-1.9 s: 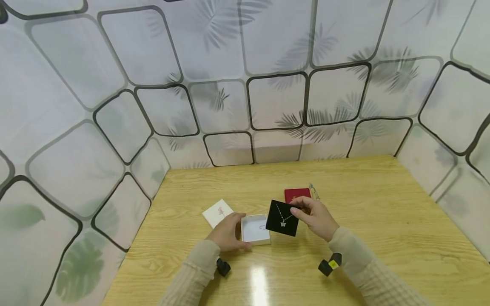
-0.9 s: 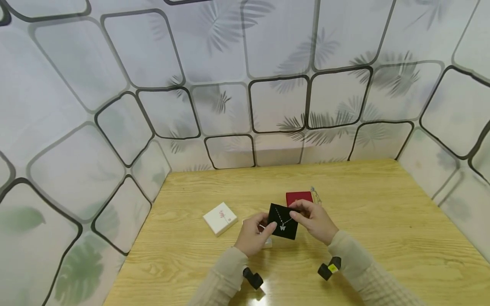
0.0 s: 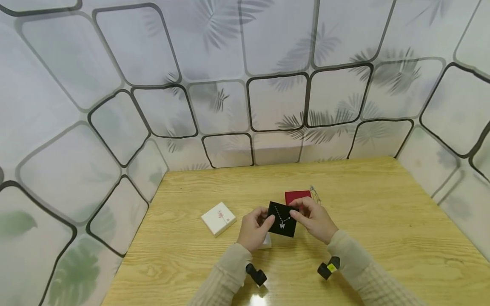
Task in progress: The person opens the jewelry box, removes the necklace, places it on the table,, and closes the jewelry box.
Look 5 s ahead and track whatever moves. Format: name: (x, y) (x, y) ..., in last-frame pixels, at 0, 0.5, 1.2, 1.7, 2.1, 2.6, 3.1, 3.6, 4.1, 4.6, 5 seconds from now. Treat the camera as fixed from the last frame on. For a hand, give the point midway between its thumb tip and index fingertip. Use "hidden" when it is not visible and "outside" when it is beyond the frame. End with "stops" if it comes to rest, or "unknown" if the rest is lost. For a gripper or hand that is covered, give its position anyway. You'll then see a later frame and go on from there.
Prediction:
silver butterfly pendant necklace: (283, 222) (280, 219) (279, 215) (280, 211) (282, 207) (282, 206) (286, 203) (289, 200) stops
right hand: (290, 209) (283, 220) (281, 221) (284, 216) (286, 208) (287, 208) (290, 202) (291, 199) (292, 198) (295, 195) (295, 193)

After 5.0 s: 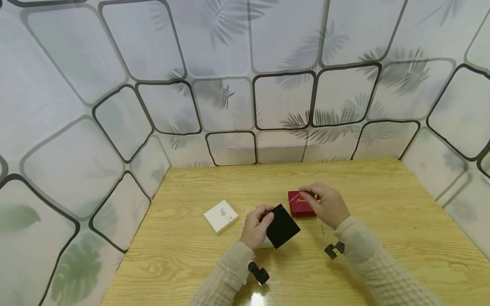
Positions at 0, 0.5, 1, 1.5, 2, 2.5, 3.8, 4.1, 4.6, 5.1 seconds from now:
black foam insert: (280, 226) (279, 225) (278, 225) (279, 225) (277, 226) (276, 225) (263, 214) (256, 214) (255, 224) (256, 226)
silver butterfly pendant necklace: (296, 197) (295, 197) (297, 197) (301, 197) (306, 198) (310, 197) (324, 197) (326, 197) (319, 193) (308, 196)
left hand: (275, 211) (274, 210) (273, 210) (273, 210) (272, 210) (270, 210) (250, 197) (248, 203) (248, 215) (256, 220)
right hand: (300, 192) (301, 190) (302, 190) (307, 184) (315, 181) (323, 177) (331, 176) (328, 175) (321, 173) (310, 171)

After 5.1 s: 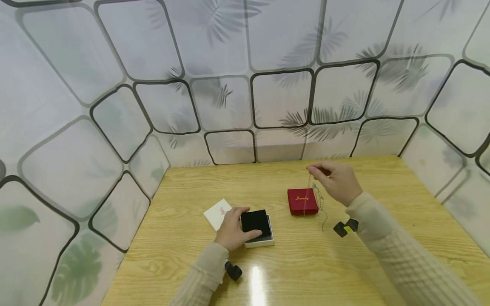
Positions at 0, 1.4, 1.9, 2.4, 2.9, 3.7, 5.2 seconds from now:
silver butterfly pendant necklace: (307, 194) (282, 168) (284, 164) (281, 164) (281, 172) (280, 192) (282, 208)
right hand: (308, 169) (282, 141) (282, 134) (281, 139) (282, 152) (283, 185) (289, 241)

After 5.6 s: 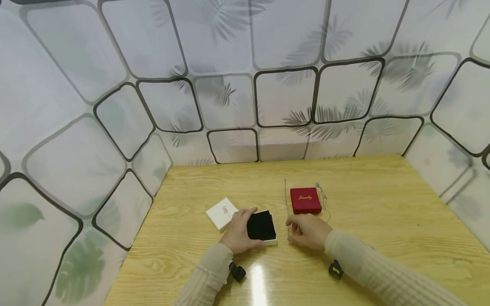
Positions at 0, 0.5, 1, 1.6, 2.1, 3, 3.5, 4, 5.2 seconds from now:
left hand: (262, 225) (262, 225) (263, 226) (263, 228) (264, 228) (262, 227) (260, 227) (260, 227) (221, 210)
right hand: (286, 233) (272, 223) (269, 225) (269, 226) (269, 227) stops

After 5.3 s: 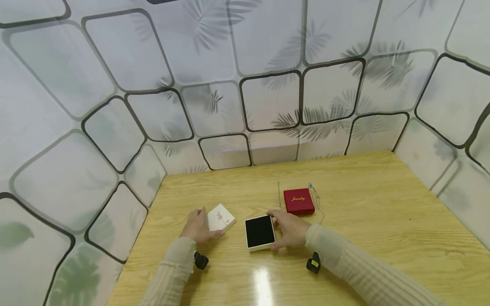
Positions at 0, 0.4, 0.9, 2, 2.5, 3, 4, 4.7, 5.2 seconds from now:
black foam insert: (260, 231) (260, 231) (260, 231) (265, 228) (269, 236) hidden hidden hidden hidden
white jewelry box base: (260, 235) (261, 234) (261, 233) (263, 233) (266, 240) (267, 246) stops
white box lid with pink print: (220, 218) (220, 219) (222, 218) (246, 216) (258, 222) (261, 226) stops
left hand: (215, 218) (214, 223) (218, 223) (241, 221) (252, 225) (255, 228) stops

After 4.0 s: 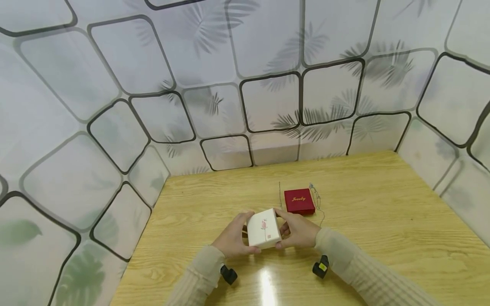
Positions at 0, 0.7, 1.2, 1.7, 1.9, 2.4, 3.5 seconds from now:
white jewelry box base: (267, 246) (265, 246) (264, 247) (264, 247) (264, 247) (257, 234) (252, 214)
white box lid with pink print: (263, 229) (262, 229) (262, 230) (262, 230) (262, 230) (257, 218) (251, 202)
left hand: (257, 230) (256, 230) (255, 231) (256, 232) (255, 231) (247, 219) (242, 203)
right hand: (273, 226) (272, 224) (272, 226) (272, 226) (271, 226) (267, 216) (261, 200)

